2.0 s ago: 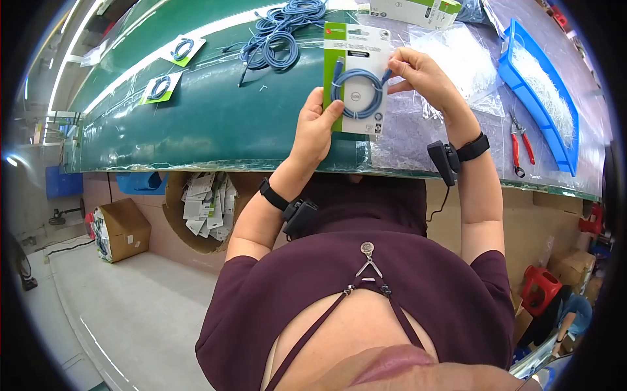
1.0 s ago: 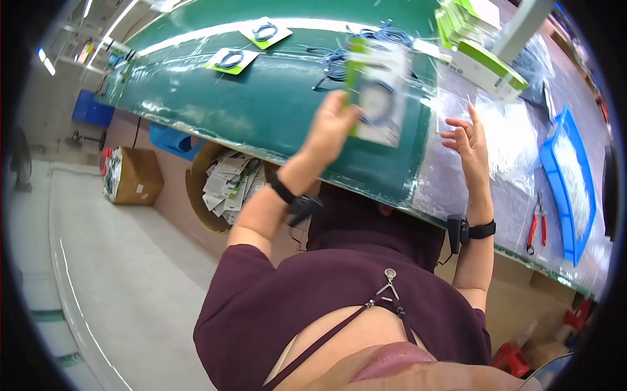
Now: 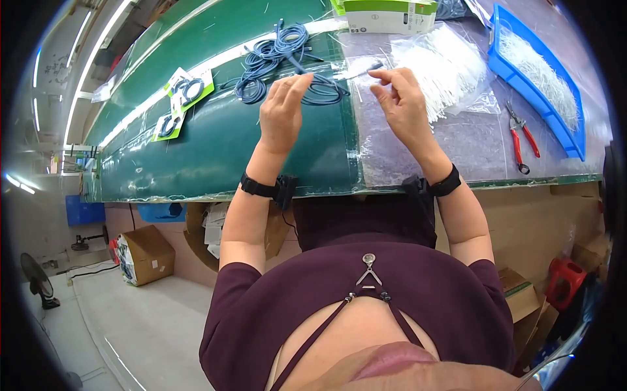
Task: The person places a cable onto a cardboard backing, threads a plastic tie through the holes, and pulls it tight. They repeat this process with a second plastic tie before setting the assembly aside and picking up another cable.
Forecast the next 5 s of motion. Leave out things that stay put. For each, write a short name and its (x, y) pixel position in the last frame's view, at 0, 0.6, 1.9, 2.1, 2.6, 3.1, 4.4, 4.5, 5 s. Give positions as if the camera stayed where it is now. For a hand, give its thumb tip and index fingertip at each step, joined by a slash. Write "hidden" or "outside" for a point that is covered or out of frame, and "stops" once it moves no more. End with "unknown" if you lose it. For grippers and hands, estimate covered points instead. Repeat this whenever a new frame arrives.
coiled blue USB cable: (318, 90) (358, 83) (399, 66) (412, 67) (418, 65) (416, 63) (429, 110) (431, 125) (423, 138)
green-white cardboard backing card: (388, 17) (388, 17) (388, 17) (388, 17) (388, 14) (384, 17) (370, 90) (372, 104) (365, 116)
left hand: (300, 87)/(308, 77) (364, 135)/(372, 127) (352, 35)/(346, 32) (357, 12)/(336, 4) (363, 15)/(350, 14) (349, 18)/(342, 21) (335, 113)/(337, 96) (343, 129)/(344, 110) (334, 140)/(333, 120)
right hand: (374, 90)/(369, 79) (360, 101)/(365, 95) (413, 79)/(413, 77) (432, 81)/(429, 78) (438, 80)/(434, 77) (433, 79)/(432, 77) (441, 120)/(433, 116) (441, 132)/(434, 130) (433, 148)/(427, 144)

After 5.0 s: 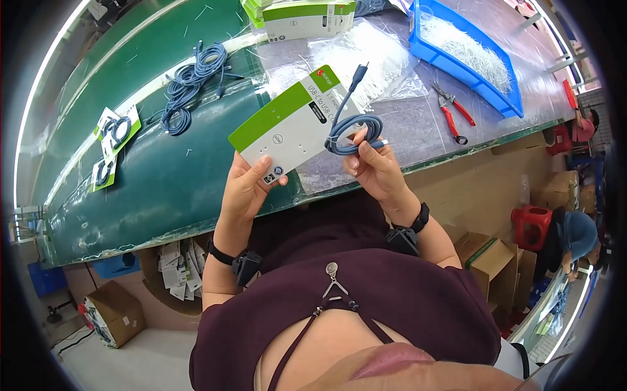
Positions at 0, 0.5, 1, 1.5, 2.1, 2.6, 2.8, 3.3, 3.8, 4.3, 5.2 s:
coiled blue USB cable: (354, 135) (364, 133) (352, 123) (326, 133) (325, 138) (321, 138) (316, 133) (332, 146) (340, 94) (319, 143) (316, 136)
green-white cardboard backing card: (292, 126) (305, 132) (292, 126) (315, 131) (324, 139) (320, 139) (311, 133) (315, 145) (318, 140) (310, 147) (304, 140)
left hand: (265, 156)/(261, 136) (284, 169)/(281, 150) (299, 147)/(296, 135) (314, 140)/(312, 128) (311, 138)/(317, 132) (306, 140)/(313, 133) (302, 143)/(305, 132) (319, 155)/(312, 137) (309, 152)/(322, 150) (310, 158)/(311, 148) (298, 149)/(304, 142)
right hand: (366, 142)/(359, 141) (371, 142)/(365, 138) (361, 139)/(355, 134) (341, 154)/(339, 147) (362, 148)/(354, 148) (361, 149)/(352, 151) (363, 158)/(358, 155) (357, 136)/(359, 123) (350, 122)/(352, 108) (332, 168)/(334, 159) (335, 161)/(328, 149)

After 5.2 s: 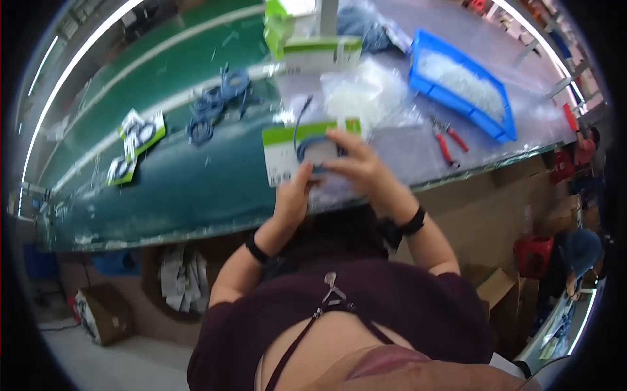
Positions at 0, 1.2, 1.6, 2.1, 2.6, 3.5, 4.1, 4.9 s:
coiled blue USB cable: (321, 152) (316, 156) (283, 148) (263, 146) (284, 140) (306, 118) (310, 123) (321, 133)
green-white cardboard backing card: (312, 152) (319, 158) (294, 149) (274, 145) (295, 139) (323, 114) (329, 116) (336, 131)
left hand: (305, 163)/(311, 158) (318, 167)/(316, 154) (287, 159)/(285, 148) (266, 157)/(264, 146) (283, 150)/(286, 141) (299, 129)/(310, 123) (302, 133)/(315, 128) (319, 148)/(327, 145)
right hand: (336, 173)/(331, 162) (336, 171)/(331, 165) (380, 125)/(379, 114) (369, 135)/(366, 132) (375, 138)/(375, 137) (346, 149)/(348, 147) (344, 152)/(344, 148) (348, 155)/(349, 141)

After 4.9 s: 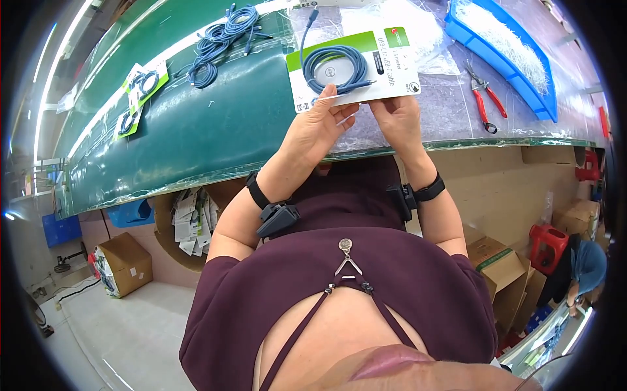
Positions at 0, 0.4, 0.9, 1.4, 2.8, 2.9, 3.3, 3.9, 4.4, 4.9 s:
coiled blue USB cable: (334, 69) (330, 69) (422, 167) (438, 182) (375, 89) (375, 91) (374, 97) (370, 101) (427, 208) (342, 74)
green-white cardboard backing card: (353, 68) (338, 69) (378, 105) (389, 113) (406, 139) (404, 141) (406, 149) (407, 149) (393, 151) (341, 70)
left hand: (330, 87)/(342, 84) (330, 90)/(321, 74) (355, 113)/(357, 95) (355, 114)/(369, 94) (369, 135)/(389, 128) (369, 136)/(389, 130) (365, 137)/(384, 134) (370, 147)/(385, 141) (363, 137)/(373, 128) (336, 92)/(328, 73)
right hand: (368, 99)/(369, 82) (370, 123)/(368, 115) (356, 113)/(358, 96) (351, 124)/(354, 100) (397, 114)/(368, 98) (399, 113)/(369, 94) (395, 130)/(370, 103) (400, 132)/(375, 109) (364, 148)/(359, 121) (363, 103)/(364, 98)

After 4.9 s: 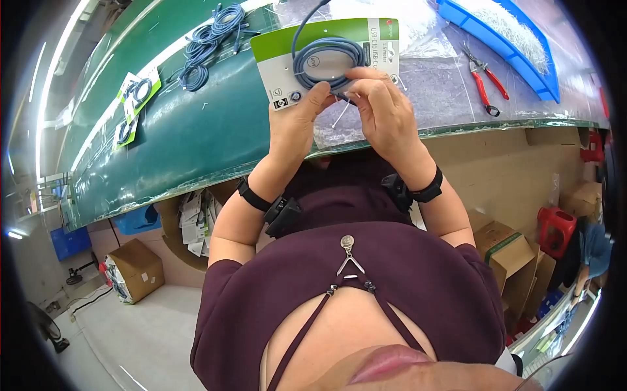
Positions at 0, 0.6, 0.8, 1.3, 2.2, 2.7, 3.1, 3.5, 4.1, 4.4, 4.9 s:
coiled blue USB cable: (329, 65) (326, 71) (327, 71) (320, 68) (328, 74) (333, 74) (306, 68) (321, 79) (310, 79) (273, 60) (307, 70)
green-white cardboard backing card: (328, 61) (322, 64) (320, 64) (311, 64) (314, 69) (318, 70) (307, 63) (320, 74) (320, 75) (289, 57) (312, 69)
white plastic zip tie: (340, 96) (345, 65) (341, 64) (327, 82) (325, 85) (328, 86) (315, 93) (326, 109) (314, 100) (275, 88) (310, 91)
left hand: (325, 84)/(315, 65) (324, 89)/(314, 70) (324, 89)/(313, 69) (318, 89)/(303, 71) (324, 92)/(313, 82) (327, 96)/(318, 86) (299, 89)/(293, 72) (310, 100)/(306, 81) (292, 100)/(291, 80) (240, 106)/(246, 81) (295, 87)/(296, 73)
right hand: (353, 93)/(354, 87) (348, 78)/(353, 68) (345, 80)/(347, 70) (346, 91)/(341, 85) (349, 91)/(343, 84) (346, 90)/(342, 83) (396, 67)/(399, 57) (331, 95)/(337, 68) (347, 89)/(339, 68) (344, 86)/(339, 72) (337, 93)/(332, 87)

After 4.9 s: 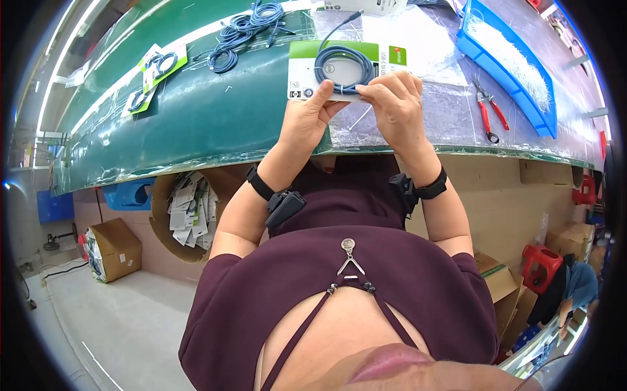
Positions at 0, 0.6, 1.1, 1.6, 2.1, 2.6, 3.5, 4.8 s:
coiled blue USB cable: (344, 69) (346, 79) (333, 74) (359, 89) (357, 97) (346, 106) (363, 83) (340, 61)
green-white cardboard backing card: (347, 70) (354, 79) (330, 76) (361, 82) (346, 96) (345, 100) (348, 84) (332, 67)
white plastic zip tie: (341, 89) (340, 91) (340, 92) (377, 102) hidden hidden (358, 65) (332, 45)
left hand: (330, 82)/(331, 71) (347, 95)/(344, 82) (328, 86)/(325, 72) (313, 94)/(332, 97) (334, 75)/(344, 82) (332, 89)/(343, 86) (334, 94)/(339, 84) (316, 75)/(317, 67)
right hand: (367, 95)/(364, 88) (369, 108)/(361, 100) (387, 70)/(394, 53) (396, 45)/(386, 28) (375, 75)/(381, 42) (349, 124)/(341, 92) (372, 103)/(359, 91) (375, 106)/(372, 102)

